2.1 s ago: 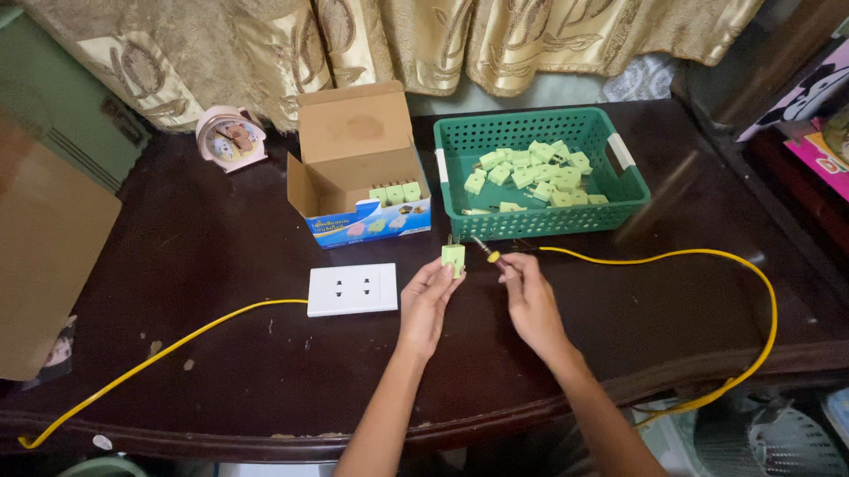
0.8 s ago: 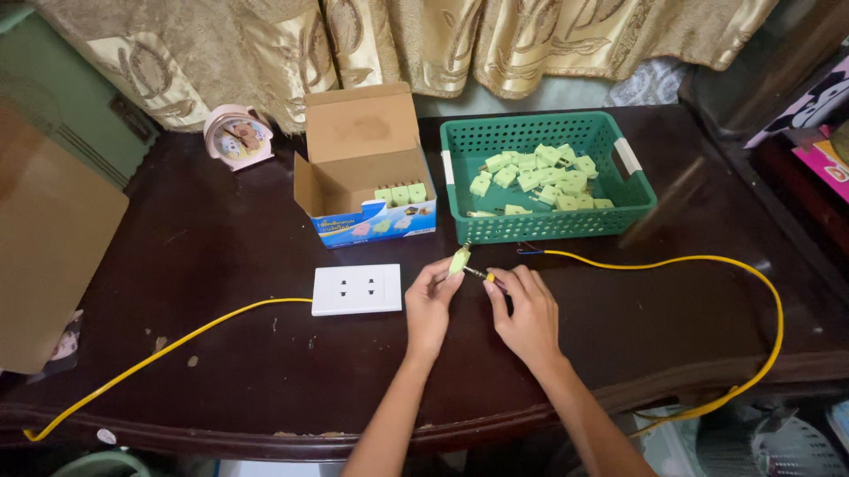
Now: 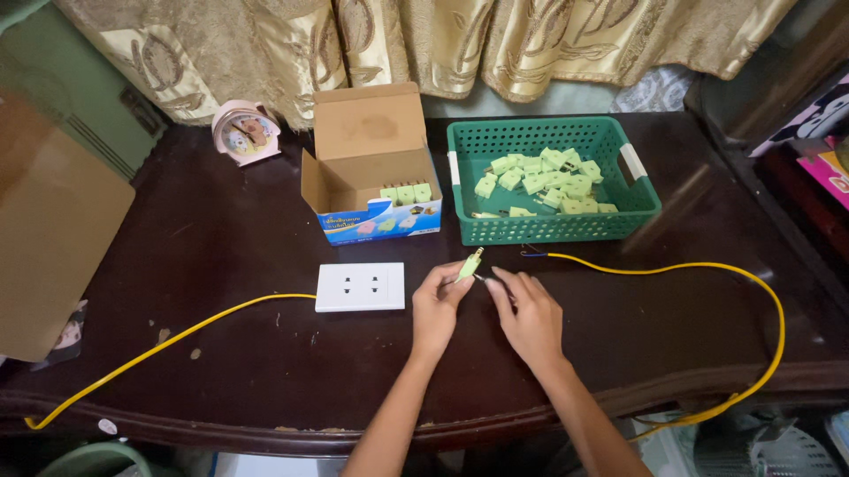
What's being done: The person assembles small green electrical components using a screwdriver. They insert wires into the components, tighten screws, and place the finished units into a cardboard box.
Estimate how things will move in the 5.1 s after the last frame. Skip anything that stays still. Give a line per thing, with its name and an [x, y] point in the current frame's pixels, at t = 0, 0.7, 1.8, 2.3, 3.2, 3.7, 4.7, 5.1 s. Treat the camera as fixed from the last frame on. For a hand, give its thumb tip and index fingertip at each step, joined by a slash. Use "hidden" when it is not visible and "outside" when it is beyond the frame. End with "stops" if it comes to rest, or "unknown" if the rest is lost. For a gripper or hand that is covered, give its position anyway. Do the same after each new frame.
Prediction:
right hand: [489, 284]/[492, 273] [494, 284]/[496, 287] [488, 290]/[496, 289] [484, 299]/[504, 282] [486, 302]/[500, 295] [487, 301]/[497, 295] [484, 300]/[500, 292] [484, 297]/[496, 276]

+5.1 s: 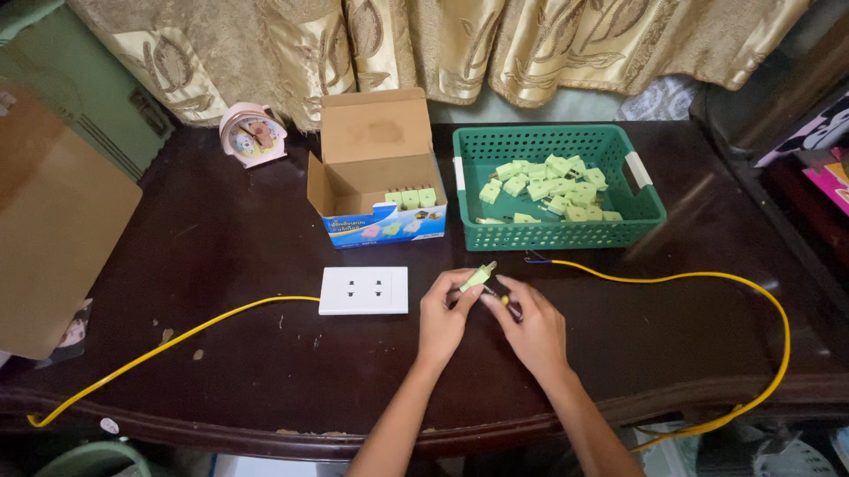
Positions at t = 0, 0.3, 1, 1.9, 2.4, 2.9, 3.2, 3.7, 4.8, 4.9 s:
light green plug: [478, 277] [477, 277] [477, 277] [476, 275] [474, 275] [474, 274] [477, 274] [483, 279] [465, 268] [462, 266]
left hand: [482, 285]/[477, 274] [481, 285]/[477, 274] [480, 285]/[475, 273] [478, 283]/[475, 272] [475, 281]/[473, 270] [476, 282]/[473, 270] [476, 284]/[474, 270] [482, 289]/[482, 272] [454, 274]/[453, 255] [459, 274]/[453, 254]
right hand: [487, 302]/[499, 281] [488, 308]/[508, 298] [486, 308]/[507, 292] [487, 305]/[505, 299] [495, 298]/[497, 297] [488, 306]/[501, 298] [494, 304]/[495, 299] [508, 300]/[494, 311] stops

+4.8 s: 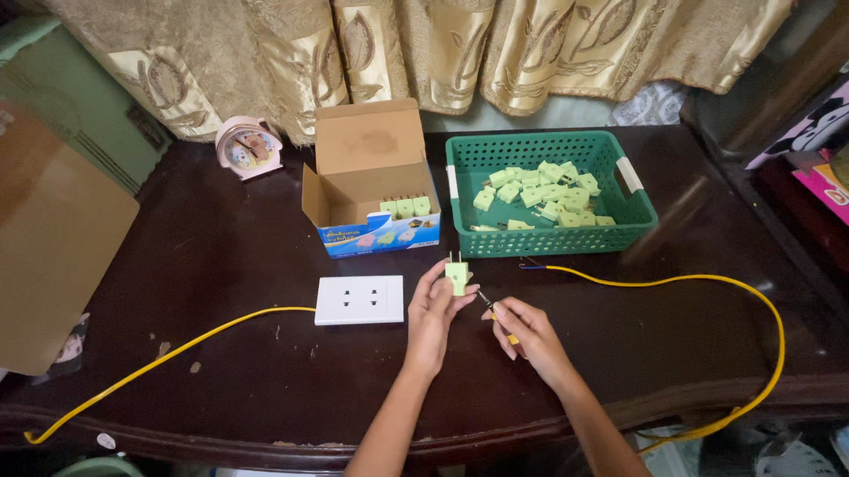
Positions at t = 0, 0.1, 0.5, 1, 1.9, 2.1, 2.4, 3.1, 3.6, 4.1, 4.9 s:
screwdriver with yellow and maroon handle: [496, 317] [496, 315] [496, 311] [497, 312] [497, 309] [495, 310] [495, 309] [492, 312] [493, 313] [494, 310] [511, 290]
light green plug: [458, 276] [455, 274] [428, 238] [420, 207] [371, 217] [361, 219] [371, 213] stops
left hand: [448, 282]/[447, 263] [452, 281]/[447, 262] [437, 245]/[425, 221] [427, 212]/[422, 215] [356, 190]/[357, 183] [355, 201]/[353, 192] [354, 200]/[374, 199] [405, 162]/[406, 160] [491, 232]/[498, 206] [479, 227]/[476, 230] [477, 262]/[490, 237]
right hand: [495, 307]/[483, 316] [495, 306]/[484, 317] [494, 306]/[485, 318] [493, 305]/[485, 319] [492, 304]/[484, 317] [491, 304]/[484, 319] [492, 304]/[484, 317] [491, 307]/[482, 318] [490, 308]/[482, 319] [492, 305]/[484, 316] [513, 299]/[504, 277]

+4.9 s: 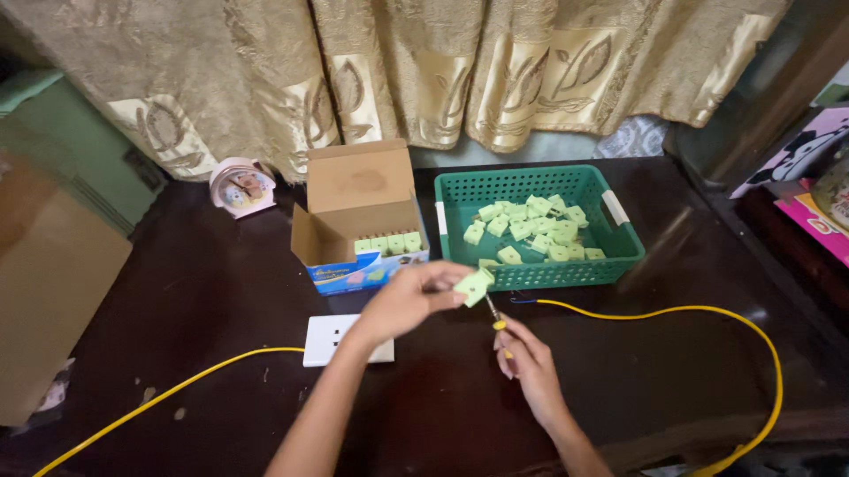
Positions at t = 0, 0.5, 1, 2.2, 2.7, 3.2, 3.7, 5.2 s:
screwdriver with yellow and maroon handle: [500, 326] [511, 325] [489, 317] [479, 316] [483, 315] [475, 317] stops
light green plug: [474, 285] [467, 346] stops
left hand: [464, 300]/[476, 274] [454, 357]/[456, 346] [475, 355]/[467, 330] [475, 356]/[465, 330] [474, 356]/[466, 332] [472, 359]/[465, 336] [473, 359]/[465, 338] [471, 354]/[464, 329]
right hand: [502, 335]/[493, 313] [518, 332]/[526, 316] [491, 306]/[497, 289] [472, 298]/[491, 293] [480, 296]/[498, 292] [478, 301]/[474, 279] [466, 306]/[472, 300] [473, 298]/[474, 295]

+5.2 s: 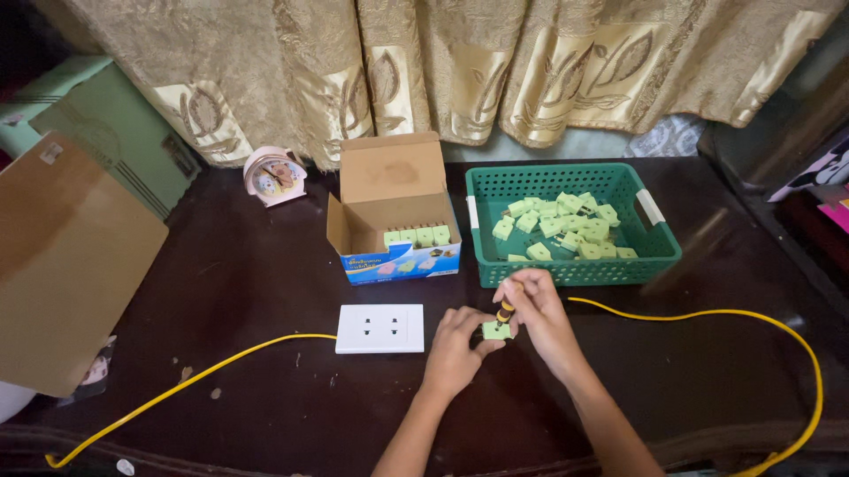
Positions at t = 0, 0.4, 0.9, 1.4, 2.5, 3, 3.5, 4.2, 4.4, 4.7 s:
right hand: [510, 286]/[509, 284] [516, 282]/[494, 278] [515, 283]/[521, 289] [525, 280]/[506, 264] [506, 287]/[517, 287] [518, 281]/[498, 264] [510, 285]/[508, 290] [507, 286]/[504, 287] [515, 281]/[495, 270] [505, 289]/[511, 288]

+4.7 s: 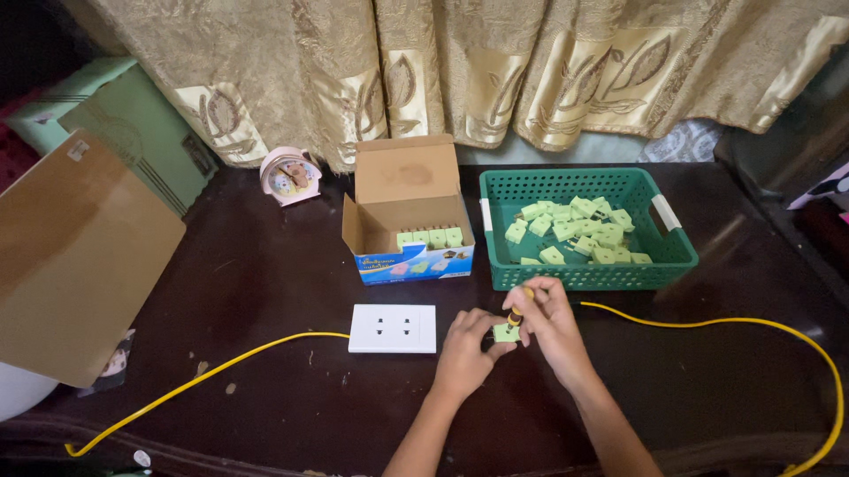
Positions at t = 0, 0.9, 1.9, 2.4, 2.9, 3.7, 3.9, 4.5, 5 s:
screwdriver with yellow and maroon handle: [516, 314] [517, 313] [517, 312] [528, 305] [550, 307] [539, 305] [543, 305] [551, 317] [553, 315]
light green plug: [507, 333] [507, 335] [508, 333] [508, 333] [513, 352] [513, 354] [513, 354] [510, 347] [514, 345]
left hand: [514, 346]/[507, 320] [513, 348]/[507, 322] [511, 345]/[505, 320] [511, 346]/[504, 316] [517, 366]/[504, 328] [529, 366]/[504, 320] [530, 366]/[502, 318] [521, 365]/[504, 339] [526, 368]/[518, 363]
right hand: [518, 293]/[525, 292] [522, 292]/[516, 293] [516, 297]/[524, 294] [537, 288]/[531, 283] [580, 280]/[573, 291] [562, 288]/[558, 294] [571, 287]/[565, 296] [551, 317]/[563, 319] [553, 313]/[561, 318]

